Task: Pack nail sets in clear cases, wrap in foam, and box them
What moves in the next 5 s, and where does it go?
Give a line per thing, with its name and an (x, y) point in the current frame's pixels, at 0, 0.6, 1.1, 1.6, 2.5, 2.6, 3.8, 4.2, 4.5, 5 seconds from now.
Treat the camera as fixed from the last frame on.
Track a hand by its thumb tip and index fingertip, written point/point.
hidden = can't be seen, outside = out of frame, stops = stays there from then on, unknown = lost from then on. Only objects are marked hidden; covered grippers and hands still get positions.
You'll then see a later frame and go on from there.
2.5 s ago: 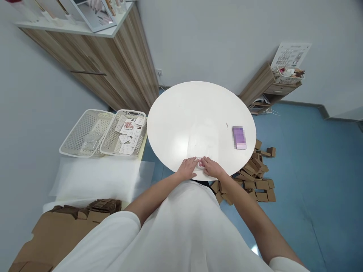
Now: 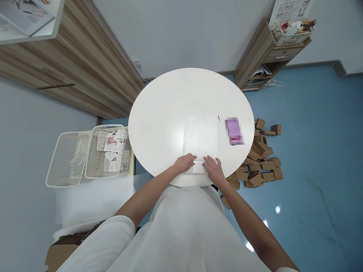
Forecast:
clear case with nail set: (199, 165) (199, 167) (194, 167) (193, 159) (194, 157) (193, 157) (189, 162) (189, 163) (190, 162) hidden
white foam wrapping sheet: (200, 144) (200, 145) (193, 148) (193, 143) (193, 143) (193, 143) (188, 156) (189, 156) (189, 155) (184, 155)
left hand: (193, 163)/(196, 160) (193, 176)/(197, 167) (191, 171)/(193, 166) (185, 157)/(185, 159) (189, 165)/(191, 154) (187, 164)/(191, 154) (175, 165)/(172, 169) (184, 171)/(184, 164) (187, 176)/(191, 166) (188, 177)/(189, 162)
right hand: (209, 167)/(203, 167) (202, 175)/(201, 168) (199, 169)/(198, 166) (203, 157)/(199, 153) (199, 165)/(196, 157) (200, 164)/(196, 156) (204, 161)/(204, 161) (202, 163)/(210, 154) (200, 163)/(203, 160) (193, 161)/(191, 159)

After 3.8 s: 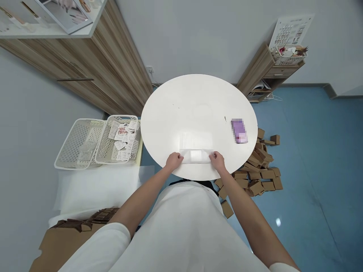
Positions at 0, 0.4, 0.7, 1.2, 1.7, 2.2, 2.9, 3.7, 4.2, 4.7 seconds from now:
white foam wrapping sheet: (196, 150) (196, 150) (196, 149) (192, 149) (191, 149) (188, 153) (193, 149) (193, 151) (192, 158) (193, 155)
left hand: (182, 158)/(179, 161) (191, 164)/(192, 157) (194, 169)/(198, 159) (195, 169)/(196, 156) (186, 166)/(178, 157) (183, 160)/(180, 163) (195, 171)/(198, 164) (190, 165)/(195, 157) (191, 171)/(192, 165) (189, 158)/(188, 155)
right hand: (210, 156)/(210, 156) (208, 157)/(216, 151) (207, 157)/(209, 155) (200, 154)/(198, 153) (197, 163)/(196, 152) (194, 167)/(193, 156) (195, 158)/(193, 156) (197, 169)/(192, 156) (198, 170)/(194, 167) (197, 152)/(198, 149)

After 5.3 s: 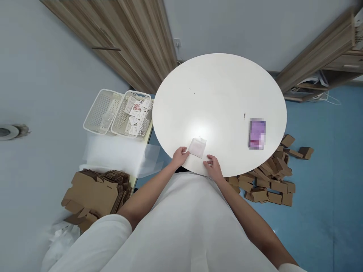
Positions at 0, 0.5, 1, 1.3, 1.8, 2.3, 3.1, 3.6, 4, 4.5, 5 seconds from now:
white foam wrapping sheet: (197, 148) (192, 141) (164, 116) (161, 113) stops
left hand: (189, 152)/(187, 149) (188, 147)/(186, 140) (160, 126)/(159, 118) (158, 124)/(157, 115) (159, 132)/(156, 123) (162, 141)/(163, 135) (145, 166)/(146, 158) (113, 189)/(116, 184) (106, 197)/(106, 189) (104, 198)/(96, 190) (106, 194)/(102, 188)
right hand: (206, 162)/(208, 156) (194, 152)/(198, 144) (164, 124)/(170, 118) (160, 121)/(167, 114) (164, 131)/(173, 122) (174, 146)/(176, 140) (156, 160)/(157, 154) (122, 182)/(126, 174) (116, 190)/(111, 185) (108, 186)/(101, 182) (106, 185)/(101, 187)

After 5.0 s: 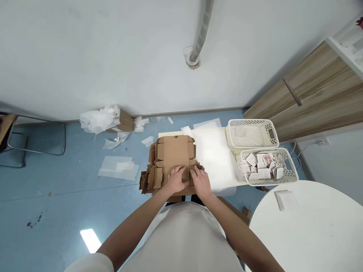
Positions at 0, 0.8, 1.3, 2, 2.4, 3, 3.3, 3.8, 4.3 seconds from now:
brown cardboard mailer box: (176, 160) (175, 163) (183, 173) (265, 234) outside outside outside outside outside
left hand: (188, 183)/(186, 168) (180, 191)/(182, 179) (194, 206)/(200, 196) (237, 223)/(228, 200) (280, 267)/(280, 254) outside/(288, 270) (282, 258)/(280, 246) (262, 266)/outside (266, 264)/(269, 270)
right hand: (196, 178)/(190, 170) (199, 175)/(200, 168) (199, 198)/(212, 179) outside outside outside outside outside outside

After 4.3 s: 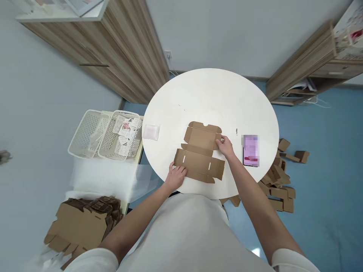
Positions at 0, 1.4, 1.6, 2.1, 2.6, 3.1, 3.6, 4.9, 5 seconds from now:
brown cardboard mailer box: (200, 153) (195, 159) (195, 159) (193, 159) (190, 163) (190, 163) (190, 162) stops
left hand: (180, 174)/(188, 171) (172, 173)/(170, 162) (170, 169)/(173, 166) (178, 178)/(175, 167) (172, 175)/(172, 171) (176, 194)/(174, 166) (176, 190)/(175, 164) (178, 190)/(178, 162) (179, 189)/(178, 161)
right hand: (217, 140)/(218, 137) (198, 181)/(198, 161) (195, 182)/(197, 163) (188, 182)/(194, 160) (189, 194)/(189, 166) (191, 190)/(189, 166) (206, 182)/(220, 173) (200, 179)/(207, 165) (202, 180)/(207, 165)

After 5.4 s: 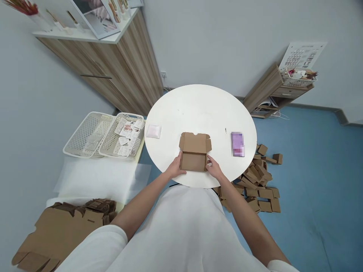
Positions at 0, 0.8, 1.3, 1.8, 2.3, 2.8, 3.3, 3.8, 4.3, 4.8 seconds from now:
white foam wrapping sheet: (153, 131) (153, 131) (153, 131) (152, 131) (148, 130) (159, 144) (201, 147) (204, 147) (200, 144) (200, 144)
brown cardboard mailer box: (194, 153) (199, 145) (200, 142) stops
left hand: (188, 173)/(181, 150) (194, 161)/(185, 147) (168, 151)/(161, 143) (152, 141)/(147, 131) (151, 142)/(151, 134) (159, 152)/(158, 150) (193, 155)/(193, 148) (195, 161)/(196, 152) (181, 135)/(183, 139) (178, 134)/(189, 139)
right hand: (208, 167)/(207, 155) (213, 155)/(213, 149) (198, 151)/(198, 142) (160, 135)/(165, 131) (156, 136)/(161, 130) (169, 150)/(170, 145) (204, 154)/(204, 147) (205, 158)/(202, 148) (220, 138)/(218, 138) (219, 134)/(210, 135)

